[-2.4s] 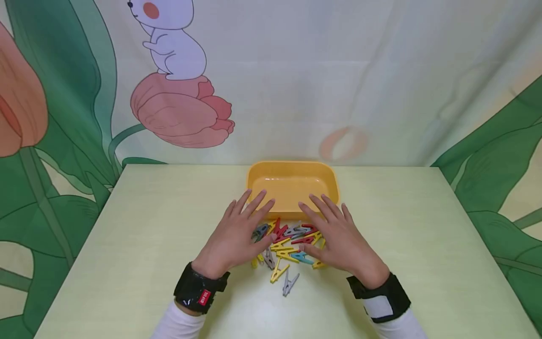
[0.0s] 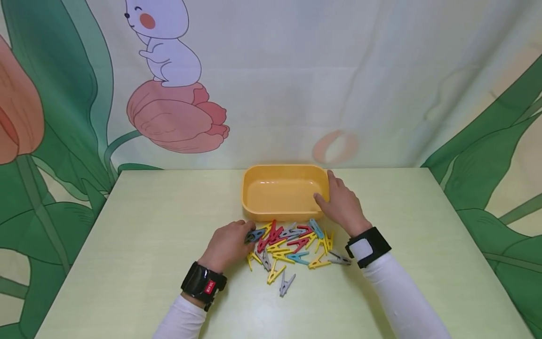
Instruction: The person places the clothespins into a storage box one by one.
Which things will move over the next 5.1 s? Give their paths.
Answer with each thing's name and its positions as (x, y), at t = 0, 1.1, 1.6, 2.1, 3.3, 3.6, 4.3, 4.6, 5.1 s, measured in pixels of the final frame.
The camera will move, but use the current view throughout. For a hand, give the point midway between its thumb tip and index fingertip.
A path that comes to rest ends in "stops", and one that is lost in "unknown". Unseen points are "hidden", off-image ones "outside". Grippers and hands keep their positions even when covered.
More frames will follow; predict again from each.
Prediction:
blue clothespin: (256, 234) (257, 229) (263, 211) (266, 192) (283, 174) (280, 197) stops
left hand: (251, 230) (255, 225) (257, 211) (261, 193) (276, 176) (278, 173) (278, 186) (271, 206) (266, 234)
right hand: (311, 181) (316, 184) (316, 190) (317, 194) stops

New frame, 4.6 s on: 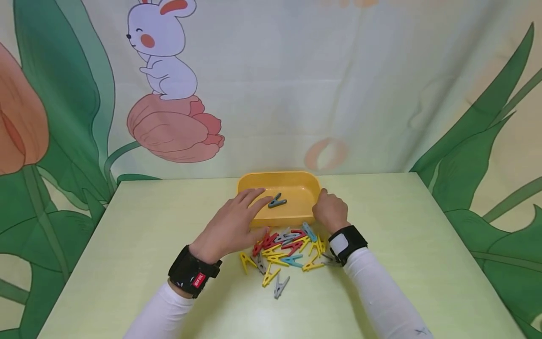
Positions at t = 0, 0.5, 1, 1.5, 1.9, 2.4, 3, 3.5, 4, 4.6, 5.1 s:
yellow clothespin: (246, 261) (246, 261) (246, 261) (245, 267) (244, 273) (243, 279) (238, 272) (237, 241) (248, 202) (257, 181) (263, 179)
left hand: (265, 209) (260, 237) (252, 255) (247, 258) (246, 259) (242, 265) (237, 258) (236, 231) (245, 201) (254, 182) (259, 182)

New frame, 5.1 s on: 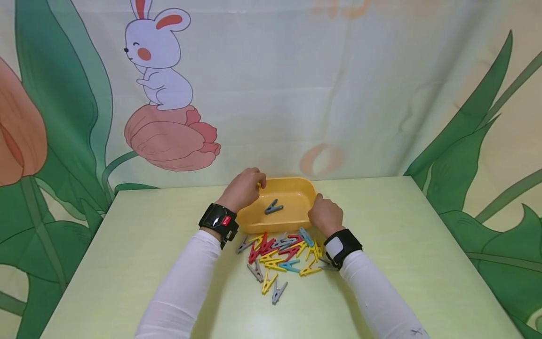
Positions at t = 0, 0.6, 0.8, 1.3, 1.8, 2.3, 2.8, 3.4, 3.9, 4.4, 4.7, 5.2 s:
yellow clothespin: (259, 185) (258, 191) (258, 193) (257, 200) stops
left hand: (255, 187) (265, 183) (266, 183) (263, 189) (265, 208) (264, 239) (268, 261) (280, 287) (278, 288) (274, 291) (271, 285) (266, 262)

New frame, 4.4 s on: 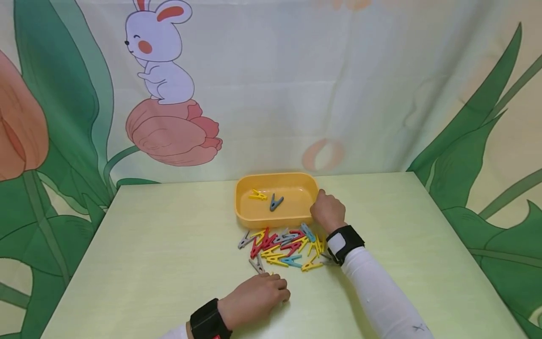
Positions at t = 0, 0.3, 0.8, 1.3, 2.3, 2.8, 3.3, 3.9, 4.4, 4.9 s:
gray clothespin: hidden hidden hidden (270, 228) (271, 187) (267, 204) stops
left hand: (276, 286) (273, 281) (268, 258) (266, 225) (266, 186) (265, 183) (273, 183) (270, 198) (269, 236) (266, 256)

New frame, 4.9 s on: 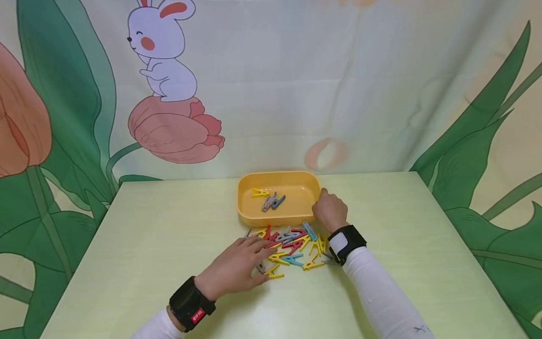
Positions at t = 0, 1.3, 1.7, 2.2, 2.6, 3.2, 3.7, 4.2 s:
gray clothespin: (260, 267) (257, 275) (259, 273) (262, 264) (264, 246) (266, 212) (263, 186) (260, 201)
left hand: (268, 254) (254, 265) (256, 264) (260, 256) (262, 243) (264, 211) (261, 186) (262, 183)

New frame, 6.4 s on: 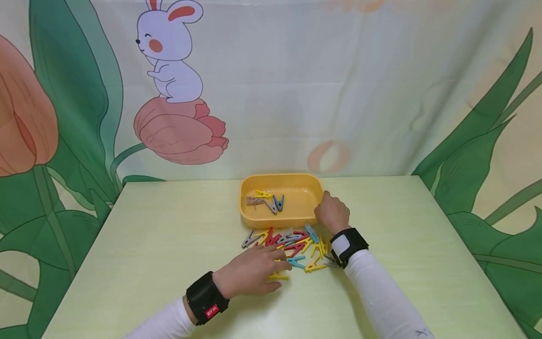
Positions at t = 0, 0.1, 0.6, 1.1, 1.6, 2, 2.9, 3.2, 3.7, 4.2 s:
yellow clothespin: (279, 277) (279, 277) (280, 280) (279, 288) (278, 293) (276, 271) (276, 198) (277, 185) (272, 176) (287, 195)
left hand: (279, 266) (278, 268) (273, 272) (273, 276) (274, 278) (270, 260) (273, 199) (273, 185) (269, 177) (273, 171)

